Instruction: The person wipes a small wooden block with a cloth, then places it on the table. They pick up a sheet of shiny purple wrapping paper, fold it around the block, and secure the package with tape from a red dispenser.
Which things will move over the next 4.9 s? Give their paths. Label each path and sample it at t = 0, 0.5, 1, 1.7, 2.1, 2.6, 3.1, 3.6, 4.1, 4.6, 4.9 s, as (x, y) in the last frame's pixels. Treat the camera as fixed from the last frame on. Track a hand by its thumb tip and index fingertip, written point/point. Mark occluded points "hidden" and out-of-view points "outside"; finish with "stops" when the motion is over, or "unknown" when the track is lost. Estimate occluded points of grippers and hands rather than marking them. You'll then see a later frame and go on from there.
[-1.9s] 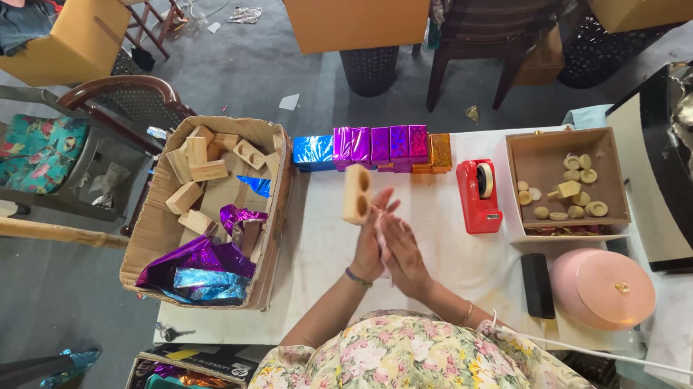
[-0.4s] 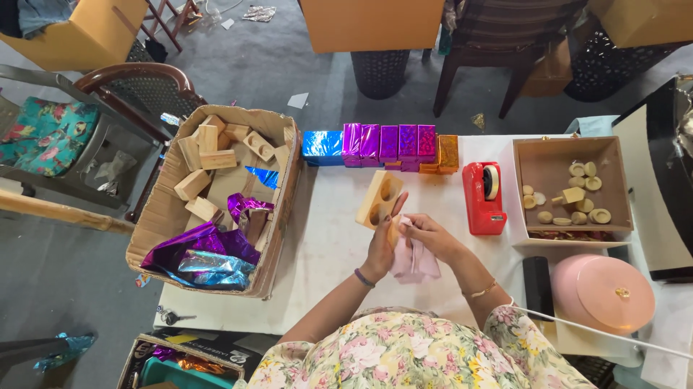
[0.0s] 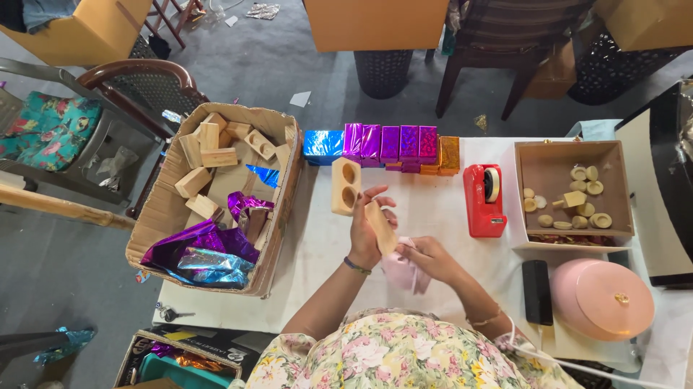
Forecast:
small wooden block with swivel lid: (357, 201) (348, 192) (366, 196) (377, 200) (379, 204) (373, 206) (371, 212) (371, 213) (368, 211) (402, 235) (388, 228)
pale pink cloth: (406, 269) (373, 244) (377, 247) (406, 245) (402, 250) (418, 250) (429, 243) (406, 227) (407, 232) (420, 223) (396, 236)
left hand: (359, 195)/(383, 189) (350, 193)/(373, 188) (359, 206)/(398, 191) (381, 223)/(407, 201) (362, 217)/(400, 193) (376, 212)/(384, 198) (385, 232)/(390, 206) (390, 234)/(385, 197) (382, 233)/(381, 196) (397, 221)/(411, 217) (385, 213)/(392, 219)
right hand: (400, 250)/(402, 257) (381, 261)/(372, 232) (386, 258)/(380, 226) (389, 262)/(395, 220) (382, 268)/(397, 223) (408, 258)/(403, 215) (414, 252)/(412, 214) (409, 235)/(406, 210) (400, 245)/(406, 211) (414, 218)/(424, 209) (400, 247)/(394, 235)

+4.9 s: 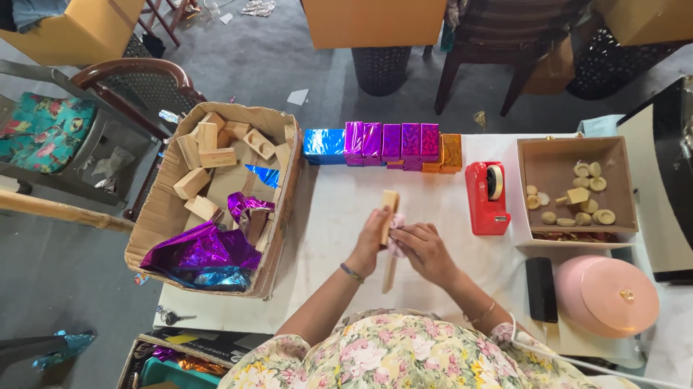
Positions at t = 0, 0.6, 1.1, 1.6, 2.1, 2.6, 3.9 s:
small wooden block with swivel lid: (388, 225) (410, 214) (406, 222) (400, 225) (418, 223) (420, 233) (413, 214)
pale pink cloth: (396, 232) (414, 240) (411, 236) (408, 233) (415, 257) hidden (411, 259)
left hand: (385, 210)/(392, 215) (408, 226)/(405, 199) (411, 246)/(408, 207) (391, 220)/(399, 223) (423, 244)/(409, 211) (428, 255)/(416, 222) (427, 229)/(409, 213)
right hand: (400, 243)/(394, 232) (419, 236)/(415, 228) (412, 242)/(406, 233) (415, 246)/(411, 234) (410, 246)/(407, 233) (411, 247)/(415, 231) (406, 249)/(398, 247)

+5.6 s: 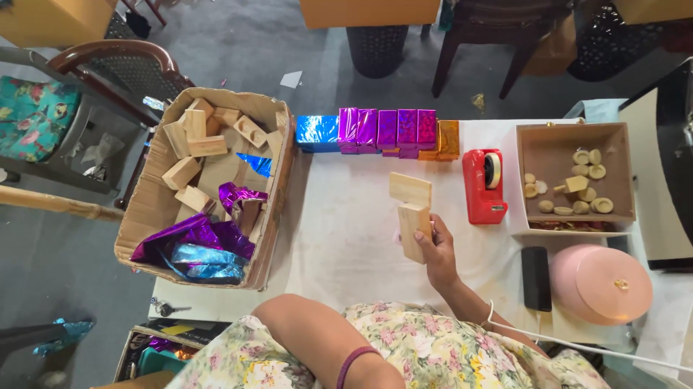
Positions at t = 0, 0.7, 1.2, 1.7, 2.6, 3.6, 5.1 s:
small wooden block with swivel lid: (413, 221) (392, 224) (402, 223) (400, 216) (390, 230) (366, 217) (373, 218)
pale pink cloth: (400, 237) (402, 225) (408, 229) (405, 253) hidden (380, 267) (374, 234)
left hand: outside/(379, 364) (389, 204)/(402, 211) (404, 208)/(411, 215) (412, 224)/(409, 216) (407, 240)/(390, 213) (385, 226)/(373, 205) (371, 209)/(382, 208)
right hand: (415, 231)/(413, 216) (402, 244)/(397, 235) (408, 236)/(406, 229) (408, 244)/(406, 237) (396, 248)/(397, 239) (380, 255)/(376, 246) (383, 239)/(378, 230)

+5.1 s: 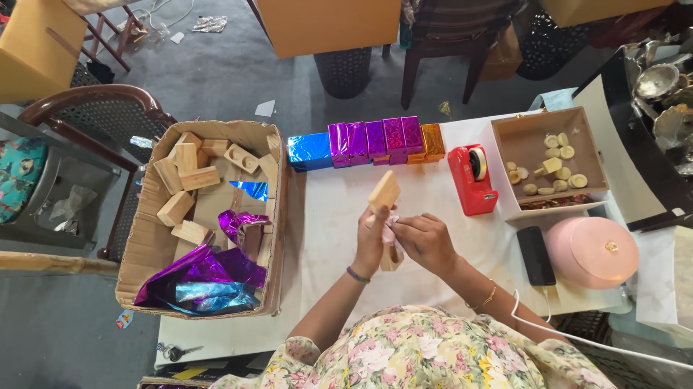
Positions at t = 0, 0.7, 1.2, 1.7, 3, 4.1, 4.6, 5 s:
small wooden block with swivel lid: (386, 216) (381, 215) (369, 205) (369, 216) (382, 203) (376, 209) (393, 216) (396, 218)
pale pink cloth: (390, 231) (394, 246) (385, 230) (381, 245) (419, 220) (425, 222) (417, 225) (422, 224)
left hand: (384, 207)/(393, 206) (397, 214)/(386, 213) (350, 204)/(372, 195) (346, 207)/(362, 189) (387, 217)/(363, 193) (392, 220)/(392, 209) (407, 233)/(404, 225) (407, 234)/(402, 210)
right hand: (398, 234)/(393, 226) (393, 233)/(388, 228) (387, 241)/(386, 228) (385, 256)/(378, 250) (408, 232)/(410, 207) (436, 223)/(423, 211) (421, 224)/(412, 207) (423, 221)/(413, 206)

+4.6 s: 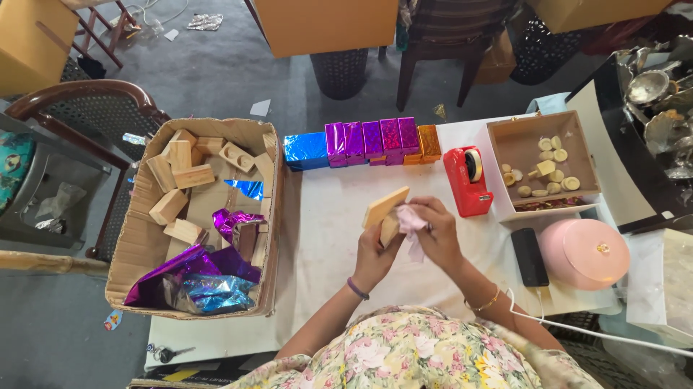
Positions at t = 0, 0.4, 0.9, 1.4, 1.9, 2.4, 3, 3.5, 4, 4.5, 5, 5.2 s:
small wooden block with swivel lid: (388, 217) (391, 218) (395, 216) (398, 219) (399, 217) (398, 219) (378, 220) (377, 229) (377, 230) (389, 231) (388, 232) (393, 232)
pale pink cloth: (412, 226) (417, 225) (409, 230) (417, 224) (423, 223) (414, 226) (395, 229) (398, 222) (399, 233) (404, 225) (405, 232) (410, 230)
left hand: (402, 234)/(399, 226) (402, 235)/(397, 211) (405, 238)/(401, 210) (408, 237)/(403, 218) (409, 234)/(403, 208) (400, 235)/(397, 215) (389, 230)/(386, 208) (390, 234)/(386, 211) (390, 236)/(387, 213) (391, 241)/(391, 222) (394, 240)/(389, 228) (396, 240)/(395, 226)
right hand: (416, 225)/(406, 208) (418, 223)/(407, 207) (416, 228)/(402, 214) (421, 222)/(411, 209) (422, 219)/(415, 206) (418, 224)/(412, 205) (399, 233)/(393, 212) (400, 227)/(392, 210) (381, 242)/(393, 205) (406, 225)/(401, 203) (396, 235)/(393, 206) (391, 234)/(391, 201)

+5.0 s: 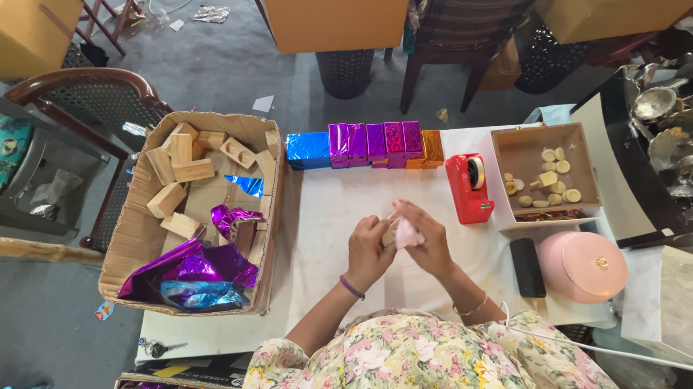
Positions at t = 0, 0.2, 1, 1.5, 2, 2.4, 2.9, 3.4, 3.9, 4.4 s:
small wooden block with swivel lid: (390, 231) (395, 232) (380, 218) (382, 220) (388, 211) (398, 242) (409, 237) (405, 231) (402, 237) (399, 239)
pale pink cloth: (407, 232) (413, 230) (419, 229) (373, 216) (368, 220) (410, 215) (416, 213) (414, 213) (402, 221) (400, 223)
left hand: (396, 240)/(392, 228) (398, 240)/(397, 226) (387, 221)/(390, 208) (379, 220)/(388, 205) (369, 219)/(381, 208) (398, 227)/(402, 225) (421, 253)/(405, 229) (411, 238)/(403, 219) (414, 247)/(400, 230) (416, 242)/(406, 223)
right hand: (398, 235)/(396, 206) (393, 234)/(395, 200) (421, 213)/(420, 198) (386, 226)/(377, 201) (379, 235)/(371, 210) (394, 206)/(401, 209) (415, 205)/(415, 217) (430, 217)/(407, 212) (420, 218)/(403, 214) (416, 223)/(409, 214)

